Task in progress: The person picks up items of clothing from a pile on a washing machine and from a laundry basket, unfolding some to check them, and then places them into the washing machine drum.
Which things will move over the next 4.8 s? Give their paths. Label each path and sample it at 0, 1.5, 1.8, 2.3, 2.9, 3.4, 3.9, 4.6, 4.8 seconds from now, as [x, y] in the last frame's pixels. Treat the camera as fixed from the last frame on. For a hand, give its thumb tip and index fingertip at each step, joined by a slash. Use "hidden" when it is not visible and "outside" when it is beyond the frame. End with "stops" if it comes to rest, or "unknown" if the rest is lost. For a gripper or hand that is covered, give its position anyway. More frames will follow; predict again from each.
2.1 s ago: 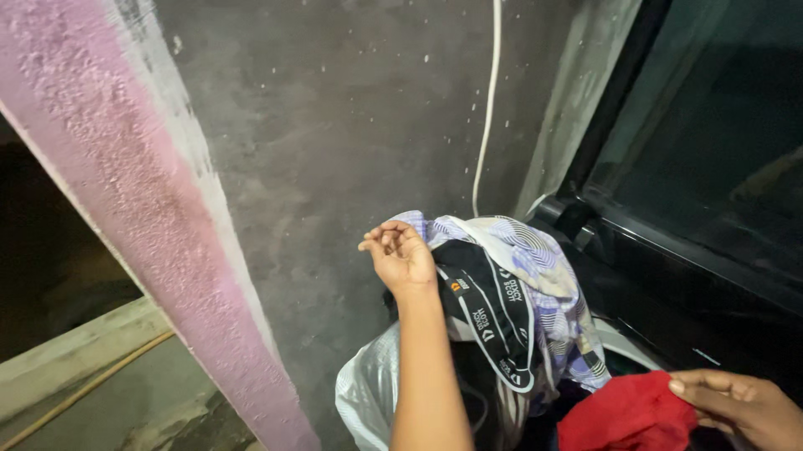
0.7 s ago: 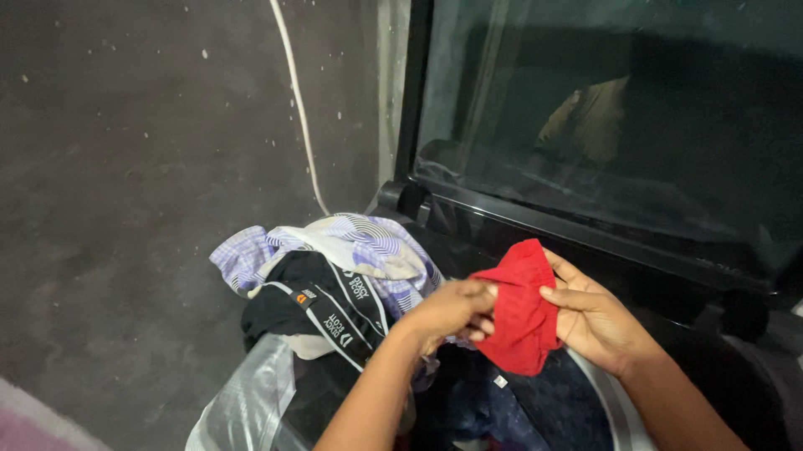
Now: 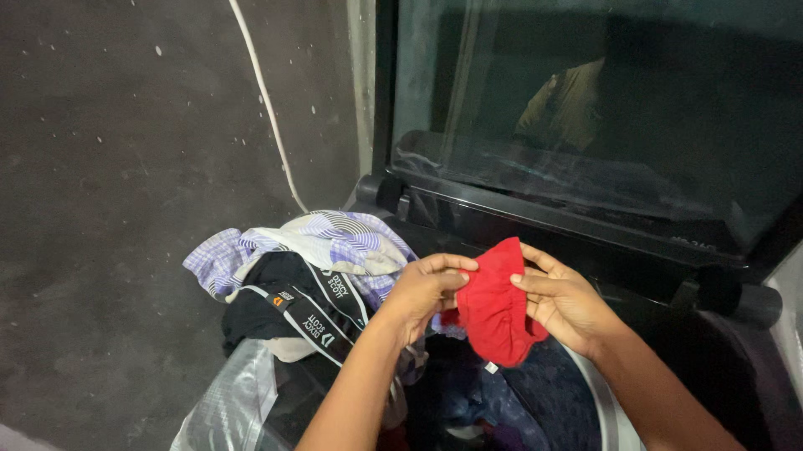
red underwear: [497, 304] [484, 329] [493, 344] [492, 338] [494, 322] [502, 314] [510, 314] [520, 307] [514, 326]
left hand: [463, 276]/[470, 267] [470, 278]/[477, 278] [485, 287]/[480, 283] [477, 284]/[476, 284] [354, 254]/[382, 277] [472, 327]/[478, 323] [501, 380]/[492, 357] [496, 347]/[501, 332] [507, 313]/[521, 304]
right hand: [517, 274]/[509, 249] [496, 293]/[486, 288] [500, 287]/[486, 283] [501, 290]/[487, 287] [511, 274]/[498, 254] [521, 270]/[510, 249] [519, 281]/[513, 243] [545, 261]/[534, 231] [547, 264]/[541, 246]

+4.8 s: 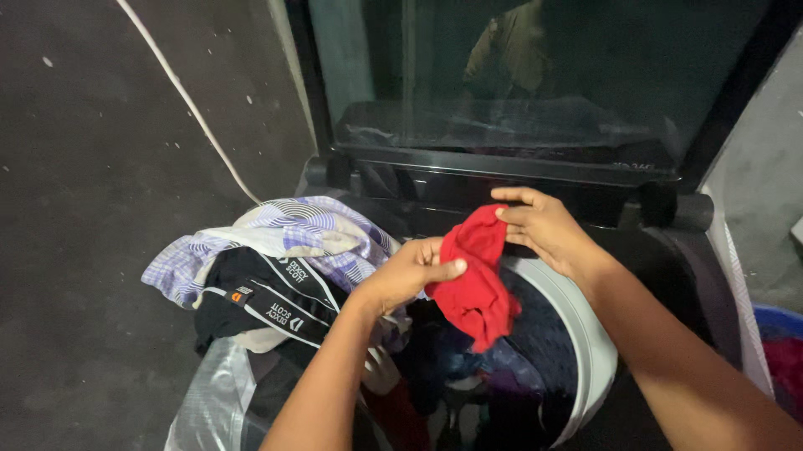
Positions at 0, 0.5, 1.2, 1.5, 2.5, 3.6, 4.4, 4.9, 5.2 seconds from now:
red underwear: [477, 278] [440, 286] [446, 286] [430, 268] [451, 264] [451, 293] [423, 247] [441, 260] [432, 235]
left hand: [464, 266]/[478, 256] [440, 250]/[447, 253] [436, 251]/[448, 248] [416, 229]/[424, 226] [421, 225]/[441, 236] [440, 260]/[449, 249] [388, 215]/[385, 203] [428, 223]/[419, 195] [435, 232]/[407, 175]
right hand: [500, 212]/[494, 195] [472, 215]/[464, 211] [467, 224]/[464, 223] [487, 204]/[485, 207] [464, 226]/[461, 239] [452, 245]/[448, 236] [467, 224]/[463, 224] [456, 230]/[451, 230] [468, 220]/[462, 221]

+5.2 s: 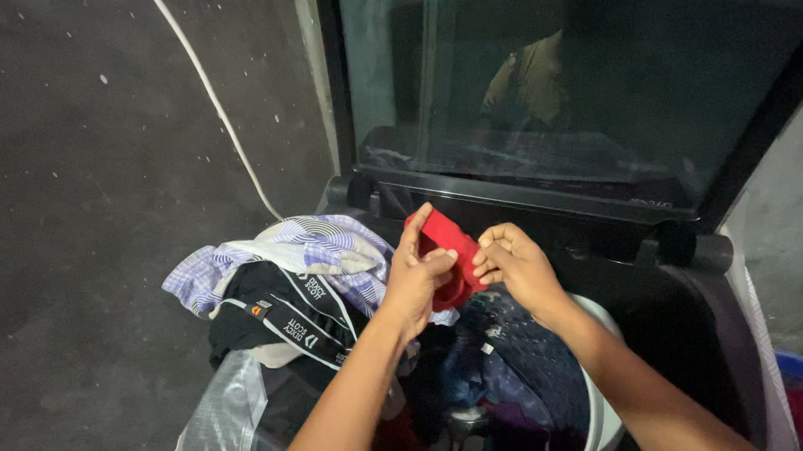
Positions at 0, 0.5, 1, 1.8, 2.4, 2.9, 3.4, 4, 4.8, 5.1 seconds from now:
red underwear: [452, 257] [440, 260] [449, 266] [449, 271] [443, 272] [435, 268] [434, 268] [440, 271] [455, 294] [455, 290]
left hand: [455, 254]/[430, 197] [450, 262]/[406, 205] [448, 264]/[416, 203] [449, 266]/[410, 210] [444, 264]/[407, 211] [424, 252]/[392, 209] [435, 258]/[386, 212] [447, 255]/[389, 217] [451, 261]/[413, 226] [446, 259]/[409, 221]
right hand: [487, 244]/[481, 244] [474, 253]/[469, 251] [471, 255]/[466, 252] [468, 260]/[465, 254] [489, 243]/[488, 243] [486, 249]/[484, 262] [471, 254]/[463, 252] [465, 259]/[464, 251] [474, 252]/[471, 251] [480, 242]/[481, 249]

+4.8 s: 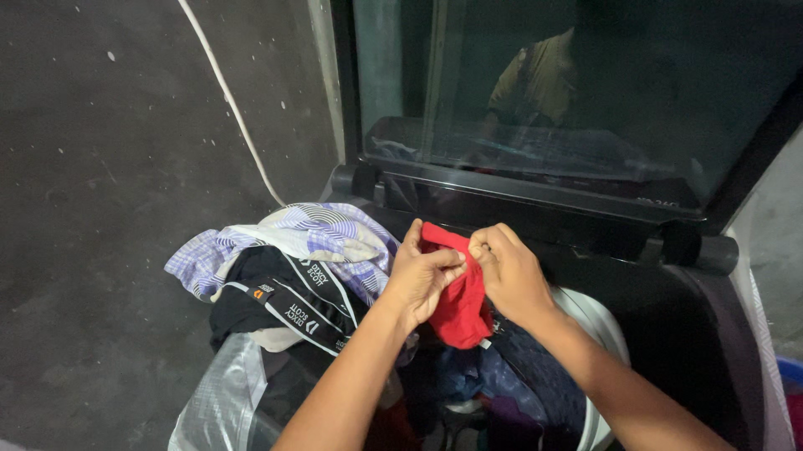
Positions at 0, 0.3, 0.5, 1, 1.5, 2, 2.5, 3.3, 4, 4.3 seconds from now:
red underwear: [459, 288] [459, 284] [459, 284] [457, 286] [449, 278] [440, 275] [446, 278] [490, 287] [488, 286] [482, 291]
left hand: [456, 254]/[418, 219] [452, 252]/[415, 213] [451, 251]/[415, 212] [455, 259]/[418, 219] [441, 248]/[408, 209] [429, 239]/[409, 208] [437, 245]/[404, 212] [453, 241]/[466, 260] [459, 254]/[469, 257] [456, 255]/[459, 258]
right hand: [481, 246]/[477, 245] [487, 237]/[486, 243] [480, 246]/[476, 243] [479, 256]/[474, 251] [494, 240]/[494, 243] [480, 253]/[490, 254] [464, 252]/[448, 255] [498, 224]/[482, 229] [500, 234]/[489, 228] [494, 240]/[482, 234]

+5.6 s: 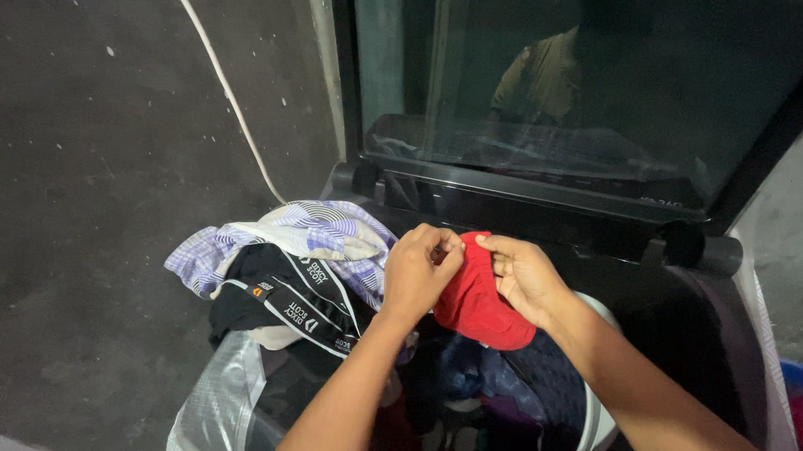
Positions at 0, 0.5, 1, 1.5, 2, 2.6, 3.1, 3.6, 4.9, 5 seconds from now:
red underwear: [479, 296] [448, 297] [446, 291] [490, 296] [475, 276] [482, 275] [480, 274] [480, 278] [459, 309] [461, 308]
left hand: [459, 248]/[454, 246] [436, 226]/[434, 224] [411, 218]/[410, 222] [431, 240]/[430, 253] [434, 242]/[431, 257] [477, 268]/[461, 264] [472, 264]/[458, 257] [466, 264]/[456, 257] [464, 258]/[457, 253] [464, 258]/[457, 253]
right hand: [485, 238]/[470, 243] [456, 272]/[449, 275] [468, 279]/[465, 291] [485, 241]/[470, 249] [493, 252]/[473, 225] [492, 261]/[471, 217] [491, 263]/[496, 219] [484, 260]/[493, 226] [478, 256]/[473, 253] [483, 248]/[476, 244]

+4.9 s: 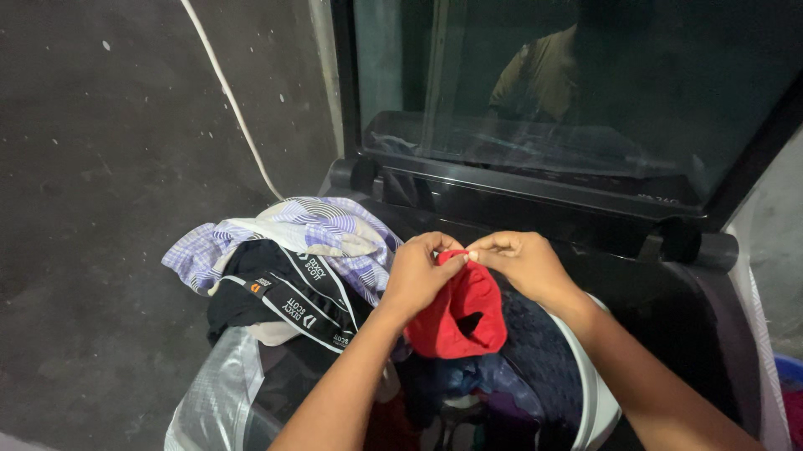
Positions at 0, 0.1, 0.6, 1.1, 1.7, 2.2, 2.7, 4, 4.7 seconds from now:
red underwear: [458, 308] [460, 307] [453, 292] [448, 288] [445, 284] [445, 280] [463, 291] [454, 309] [457, 305]
left hand: [463, 258]/[455, 252] [463, 257]/[455, 253] [446, 242]/[441, 241] [435, 234]/[430, 236] [432, 233]/[429, 233] [433, 230]/[431, 229] [440, 264]/[428, 258] [451, 261]/[451, 248] [460, 258]/[462, 247]
right hand: [477, 256]/[471, 252] [482, 247]/[474, 244] [512, 230]/[502, 238] [502, 247]/[508, 238] [500, 278]/[479, 260] [489, 299]/[484, 283] [489, 258]/[486, 240] [468, 259]/[466, 250] [481, 252]/[482, 246]

